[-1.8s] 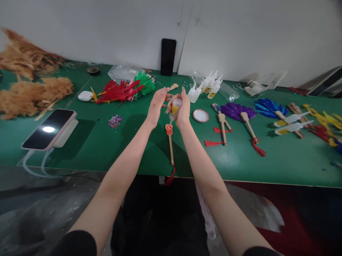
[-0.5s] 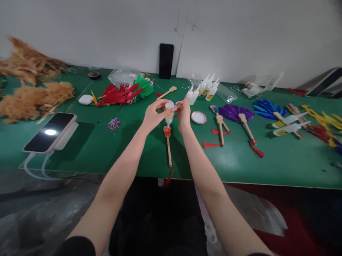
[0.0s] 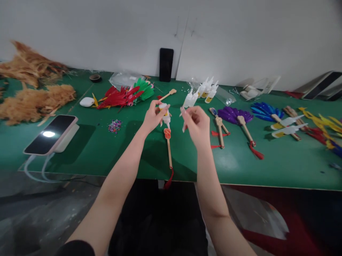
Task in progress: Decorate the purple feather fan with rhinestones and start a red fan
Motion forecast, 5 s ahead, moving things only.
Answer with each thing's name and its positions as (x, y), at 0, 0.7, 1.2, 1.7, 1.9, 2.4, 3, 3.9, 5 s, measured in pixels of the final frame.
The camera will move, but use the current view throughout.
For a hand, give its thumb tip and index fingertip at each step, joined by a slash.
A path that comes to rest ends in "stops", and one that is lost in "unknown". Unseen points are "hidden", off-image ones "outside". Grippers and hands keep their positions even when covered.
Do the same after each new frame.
white glue bottle with yellow label: (165, 113) (168, 114) (170, 116) (169, 115) (170, 117) (172, 119) (170, 117) (171, 120) (171, 120)
left hand: (170, 108)/(163, 107) (173, 115)/(170, 110) (178, 117)/(173, 113) (177, 115)/(172, 112) (179, 117)/(171, 113) (179, 119)/(171, 116) (179, 118)/(170, 115) (180, 120)/(171, 116) (181, 122)/(170, 118)
right hand: (183, 112)/(185, 117) (167, 163)/(162, 164) stops

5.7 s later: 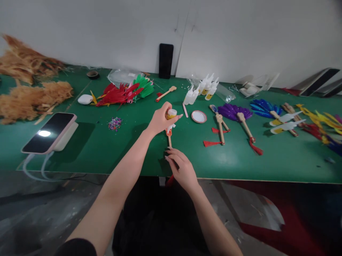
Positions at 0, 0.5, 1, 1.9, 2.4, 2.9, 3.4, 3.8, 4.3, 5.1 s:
white glue bottle with yellow label: (172, 117) (168, 112) (169, 114) (167, 112) (166, 111) (167, 113) (167, 113) (166, 110) (169, 113) (170, 114)
left hand: (181, 117)/(170, 114) (177, 112)/(166, 110) (178, 114)/(167, 112) (176, 111)/(165, 110) (174, 111)/(164, 109) (175, 111)/(165, 110) (176, 112)/(166, 110) (175, 109)/(165, 108) (178, 113)/(168, 110) (178, 114)/(169, 111)

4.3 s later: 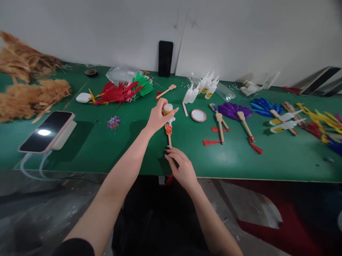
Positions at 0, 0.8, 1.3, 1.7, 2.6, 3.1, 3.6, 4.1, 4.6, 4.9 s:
white glue bottle with yellow label: (168, 112) (169, 113) (169, 113) (170, 113) (160, 108) (162, 112) (160, 111) (165, 117) stops
left hand: (178, 112)/(167, 109) (178, 112)/(168, 110) (179, 113)/(168, 111) (178, 113)/(168, 111) (166, 105)/(159, 102) (167, 111)/(162, 108) (166, 110)/(160, 108) (168, 113)/(163, 112) (166, 111)/(161, 111) (167, 112)/(163, 112)
right hand: (168, 157)/(165, 159) (168, 157)/(165, 158) (169, 157)/(164, 158) (169, 157)/(164, 158) (163, 164)/(160, 151) (159, 165)/(159, 146) (159, 163)/(159, 146) unknown

